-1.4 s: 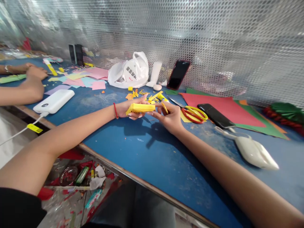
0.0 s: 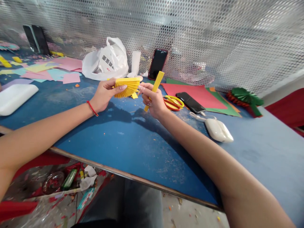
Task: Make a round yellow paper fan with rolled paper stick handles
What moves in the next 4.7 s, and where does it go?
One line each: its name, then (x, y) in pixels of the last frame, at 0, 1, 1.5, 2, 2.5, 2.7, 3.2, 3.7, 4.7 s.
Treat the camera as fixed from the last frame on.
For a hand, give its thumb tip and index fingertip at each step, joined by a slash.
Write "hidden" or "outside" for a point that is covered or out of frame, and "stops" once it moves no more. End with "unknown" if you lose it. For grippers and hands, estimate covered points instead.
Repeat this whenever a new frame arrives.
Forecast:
pleated yellow paper fan: (127, 87) (126, 89) (124, 89) (123, 90) (123, 91) (123, 91) (115, 95) (121, 98) (130, 101)
yellow paper stick handle: (154, 91) (142, 80) (138, 86) (138, 88) (137, 88) (137, 87) (119, 107) (113, 113) (120, 110)
left hand: (127, 88)/(125, 85) (128, 90)/(127, 87) (130, 95)/(128, 93) (130, 96)/(129, 91) (131, 98)/(131, 92) (133, 98)/(133, 94) (127, 80)/(126, 92) (133, 90)/(126, 103) (140, 106)/(128, 117)
right hand: (137, 85)/(138, 88) (147, 76)/(140, 85) (132, 85)/(139, 89) (132, 86)/(141, 91) (130, 88)/(138, 93) (129, 89)/(137, 94) (130, 77)/(128, 75) (120, 86)/(125, 91) (126, 98)/(139, 97)

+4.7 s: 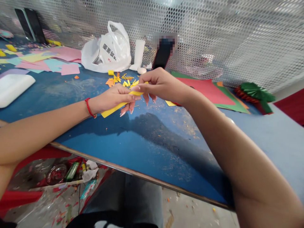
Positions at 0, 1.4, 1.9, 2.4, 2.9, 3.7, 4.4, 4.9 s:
pleated yellow paper fan: (134, 93) (133, 97) (134, 104) (136, 103) stops
yellow paper stick handle: (123, 103) (129, 98) (129, 101) (129, 105) hidden hidden hidden hidden
yellow glue stick: (148, 83) (148, 83) (148, 83) (148, 83) (148, 83) (148, 83) (143, 68) (138, 84)
left hand: (146, 98)/(132, 111) (136, 102)/(132, 100) (133, 106)/(132, 101) (138, 105)/(133, 102) (139, 106)/(133, 102) (136, 105)/(132, 104) (134, 104)/(132, 102) (132, 105)/(130, 103)
right hand: (130, 90)/(144, 90) (142, 98)/(137, 99) (137, 110)/(133, 102) (136, 123)/(133, 101) (139, 118)/(137, 104) (158, 72)/(154, 78) (140, 72)/(142, 76) (130, 86)/(141, 85)

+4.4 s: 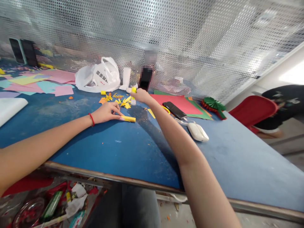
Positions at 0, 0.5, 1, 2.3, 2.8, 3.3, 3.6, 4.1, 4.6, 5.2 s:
yellow glue stick: (132, 91) (129, 104) (127, 106) (125, 106) (125, 106) (128, 106) (130, 106) (135, 108) (140, 104) (129, 107)
left hand: (126, 119)/(124, 118) (125, 120)/(123, 119) (123, 120)/(121, 118) (118, 119)/(118, 117) (119, 120)/(118, 117) (121, 119)/(119, 117) (124, 120)/(121, 116) (123, 120)/(120, 117) (124, 121)/(121, 116) (120, 120)/(120, 117)
right hand: (130, 93)/(131, 96) (122, 105)/(131, 105) (122, 107)/(127, 107) (121, 107)/(125, 106) (121, 108)/(124, 106) (123, 108)/(126, 107) (125, 108)/(127, 105) (130, 110)/(135, 109) (134, 104)/(139, 106) (121, 108)/(129, 108)

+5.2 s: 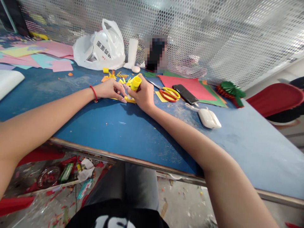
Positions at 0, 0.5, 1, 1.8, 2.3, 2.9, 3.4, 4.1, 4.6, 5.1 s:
yellow paper stick handle: (117, 99) (114, 98) (116, 99) (117, 100) (117, 100) (117, 99) (117, 99) (117, 99) (113, 97) (111, 97)
yellow glue stick: (134, 86) (131, 87) (137, 89) (148, 88) (139, 88) (135, 88) (141, 88) (137, 86) (128, 82) (123, 82)
left hand: (124, 102)/(124, 98) (124, 102)/(121, 98) (125, 101)/(123, 97) (126, 102)/(124, 98) (126, 102)/(123, 98) (125, 102)/(126, 97) (125, 101)/(124, 98) (124, 101)/(123, 98) (123, 101)/(120, 97) (119, 99)/(116, 96)
right hand: (125, 87)/(134, 88) (123, 88)/(129, 87) (128, 90)/(134, 89) (142, 88)/(148, 90) (127, 88)/(135, 88) (123, 91)/(133, 88) (134, 90)/(138, 89) (125, 86)/(136, 87) (120, 85)/(125, 84) (117, 86)/(122, 83)

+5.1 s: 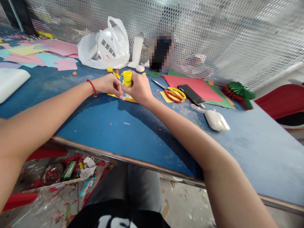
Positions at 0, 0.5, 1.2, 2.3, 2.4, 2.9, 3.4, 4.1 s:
pleated yellow paper fan: (130, 99) (131, 98) (135, 100) (136, 100) stops
yellow glue stick: (127, 81) (133, 85) (144, 88) (151, 87) (159, 83) (167, 71) (152, 64) (150, 72)
left hand: (123, 99)/(120, 96) (126, 101)/(122, 96) (130, 101)/(128, 97) (132, 101)/(128, 97) (132, 101)/(128, 97) (133, 98)/(131, 96) (131, 99)/(131, 98) (132, 101)/(131, 99)
right hand: (122, 85)/(126, 82) (125, 87)/(130, 85) (135, 89)/(143, 90) (144, 88)/(150, 90) (149, 82)/(154, 83) (170, 64)/(168, 73) (144, 75)/(148, 69) (151, 69)/(159, 53)

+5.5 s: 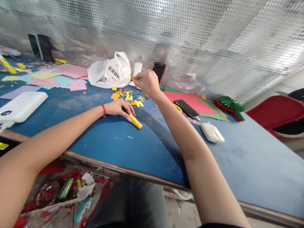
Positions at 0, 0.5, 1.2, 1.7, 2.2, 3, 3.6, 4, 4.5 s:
pleated yellow paper fan: (135, 122) (135, 123) (139, 131) (138, 132) (136, 129) (142, 135) (142, 134) (141, 134) (135, 129)
yellow paper stick handle: (133, 79) (152, 97) (145, 116) (138, 119) (137, 118) (139, 130) (138, 127) (137, 127) (133, 123)
left hand: (132, 120)/(132, 119) (132, 121)/(132, 119) (136, 129)/(136, 126) (136, 130)/(135, 123) (130, 123)/(129, 114) (148, 136)/(145, 136) (146, 133)/(144, 133) (143, 134)/(143, 133) (138, 130)/(139, 128)
right hand: (136, 81)/(133, 82) (146, 85)/(149, 88) (137, 108)/(141, 107) (131, 110)/(135, 109) (128, 110)/(134, 108) (131, 114)/(133, 112) (135, 117)/(136, 114) (144, 114)/(143, 114) (145, 143)/(134, 134)

